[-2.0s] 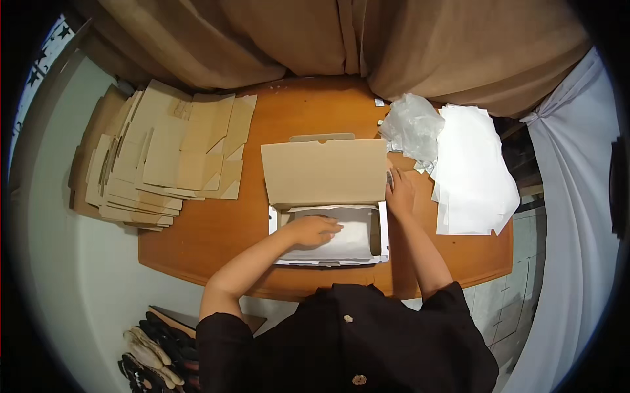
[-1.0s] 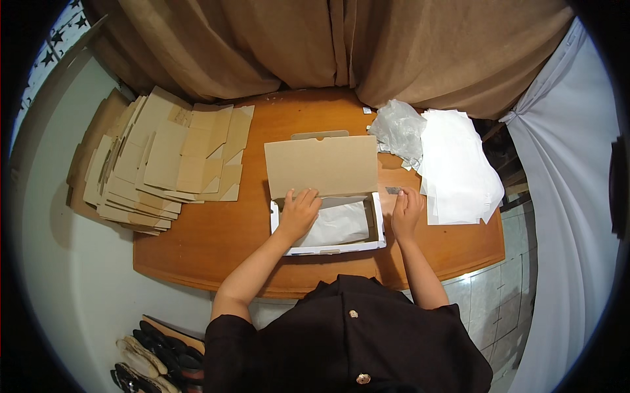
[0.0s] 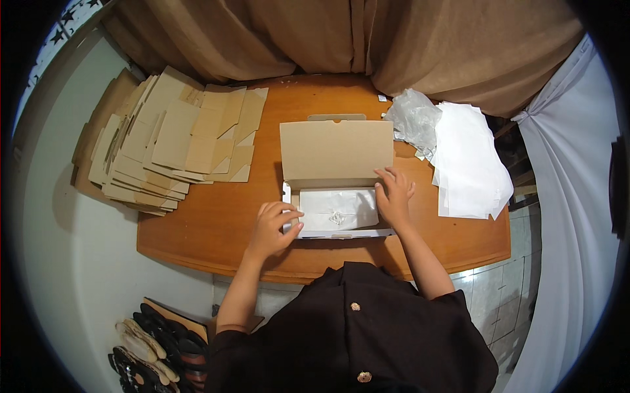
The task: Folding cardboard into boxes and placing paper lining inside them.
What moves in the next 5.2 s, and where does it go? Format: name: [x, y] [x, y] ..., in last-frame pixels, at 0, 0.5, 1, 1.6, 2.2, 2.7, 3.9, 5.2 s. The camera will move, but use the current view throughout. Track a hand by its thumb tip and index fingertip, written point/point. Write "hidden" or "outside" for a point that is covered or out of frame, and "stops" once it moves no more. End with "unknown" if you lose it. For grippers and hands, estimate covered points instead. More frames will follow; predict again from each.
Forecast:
white shoebox with star pattern: [338, 194] [339, 197] [341, 206] [333, 199] [334, 198] [336, 199] [337, 197] [250, 271]
left hand: [300, 226]/[300, 217] [307, 244]/[309, 236] [308, 242]/[311, 234] [329, 250]/[325, 230] [313, 236]/[310, 223] [312, 228]/[310, 219] [316, 229]/[314, 220] [251, 330]/[214, 314]
right hand: [377, 188]/[377, 173] [393, 157]/[399, 148] [375, 211]/[404, 188] [367, 223]/[384, 212] [364, 229]/[369, 220] [368, 228]/[369, 222] [345, 227]/[345, 214] [315, 320]/[312, 299]

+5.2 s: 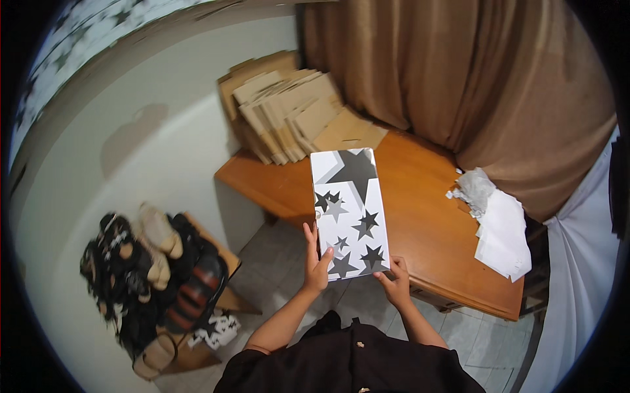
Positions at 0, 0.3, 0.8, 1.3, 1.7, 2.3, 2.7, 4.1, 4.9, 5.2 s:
white shoebox with star pattern: [350, 213] [257, 279] hidden hidden hidden hidden hidden hidden hidden hidden
left hand: [331, 249]/[305, 224] [263, 325]/[231, 300] outside/[105, 389] unknown
right hand: [373, 276]/[383, 255] [321, 330]/[339, 291] outside/[126, 379] unknown

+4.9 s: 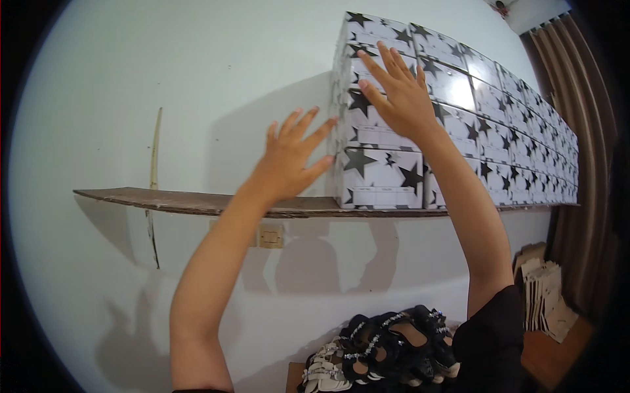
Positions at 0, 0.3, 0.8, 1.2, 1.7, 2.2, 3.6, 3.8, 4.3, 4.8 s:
plain brown cardboard box: [558, 307] [558, 307] [558, 307] [558, 307] [558, 307] [558, 307] [558, 307] [558, 307] [556, 312] [588, 282]
left hand: [330, 161]/[333, 121] [327, 260]/[343, 223] [346, 387]/[347, 370] outside outside [532, 357]/[536, 349] [535, 349]/[539, 340] [534, 350]/[540, 340] [531, 341]/[538, 336] [568, 284]/[567, 285]
right hand: [367, 87]/[368, 56] [441, 217]/[441, 183] [460, 375]/[469, 359] unknown

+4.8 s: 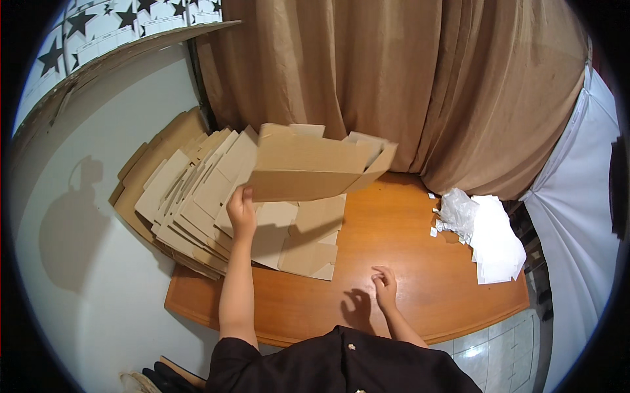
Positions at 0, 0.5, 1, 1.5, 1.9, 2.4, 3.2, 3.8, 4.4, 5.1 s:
plain brown cardboard box: [317, 165] [357, 257] [361, 264] [377, 283] [375, 291] [382, 283] [385, 286] [383, 285] [381, 288] [378, 291]
left hand: [254, 189]/[255, 187] [265, 261]/[281, 248] [298, 254]/[310, 250] [325, 271]/[328, 266] [328, 271]/[334, 271] [333, 281]/[334, 271] [338, 285]/[351, 275] [347, 291]/[350, 281] [356, 297]/[358, 290] [355, 266]/[344, 248]
right hand: [373, 279]/[373, 271] [441, 262]/[422, 251] [421, 264]/[406, 259] [431, 278]/[419, 275] [427, 296]/[419, 294] [411, 293]/[437, 273] [435, 301]/[438, 282] [428, 290]/[427, 280] [402, 304]/[427, 288] [424, 284]/[417, 285]

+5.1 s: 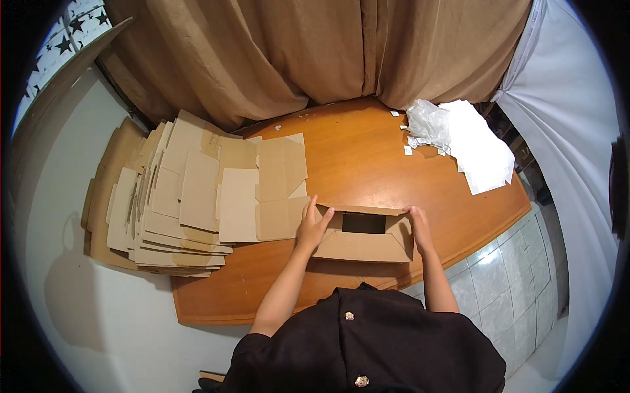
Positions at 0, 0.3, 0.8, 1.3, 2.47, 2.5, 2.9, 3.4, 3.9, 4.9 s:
plain brown cardboard box: [363, 234] [361, 235] [365, 235] [391, 219] [405, 194] [404, 195] [396, 194] [395, 187] [407, 179] [407, 179]
white lining paper sheet: hidden hidden hidden hidden [472, 148] [472, 148] [472, 148] [472, 148] [471, 150] [491, 149]
left hand: [332, 212]/[315, 196] [331, 224]/[318, 204] [318, 213]/[319, 209] [357, 238]/[345, 218] [404, 222]/[407, 207] [403, 224]/[405, 209] [402, 224]/[384, 203] [395, 225]/[379, 206] [446, 181]/[439, 173] [497, 173]/[495, 171]
right hand: [413, 209]/[405, 212] [396, 226]/[402, 218] [425, 213]/[409, 223] [443, 231]/[441, 229] [418, 216]/[407, 207] [415, 219]/[404, 209] [408, 219]/[398, 203] [411, 208]/[399, 198] [474, 196]/[475, 189] [517, 182]/[522, 174]

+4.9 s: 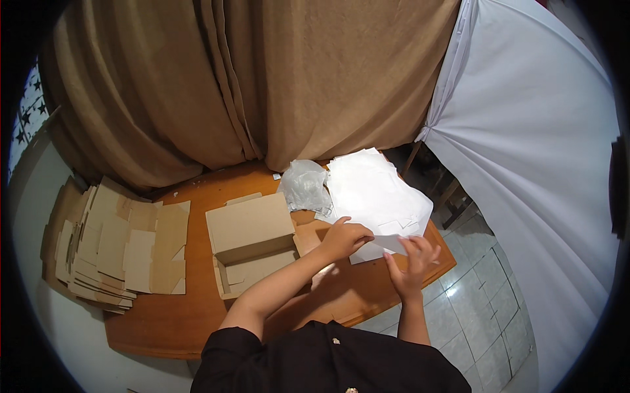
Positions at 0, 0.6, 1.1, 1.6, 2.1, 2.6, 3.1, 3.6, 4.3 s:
white lining paper sheet: [372, 211] [274, 186] [237, 221] [256, 251] [262, 261] [265, 261] [273, 278] [270, 273] [272, 271]
small silica gel packet: hidden hidden hidden hidden hidden hidden hidden [327, 215] [325, 237]
left hand: [370, 242]/[369, 239] [217, 196]/[221, 196] [180, 207]/[186, 211] [212, 232]/[214, 236] [231, 240]/[214, 227] [281, 282]/[291, 270] [280, 284]/[286, 280] [260, 280]/[266, 266] [269, 288]/[272, 280]
right hand: [393, 255]/[398, 245] [336, 264]/[337, 257] [311, 280]/[300, 257] [307, 276]/[304, 277] [304, 282]/[309, 280] [318, 278]/[323, 266] [324, 261]/[327, 253] [325, 226]/[327, 219] [325, 241]/[327, 233]

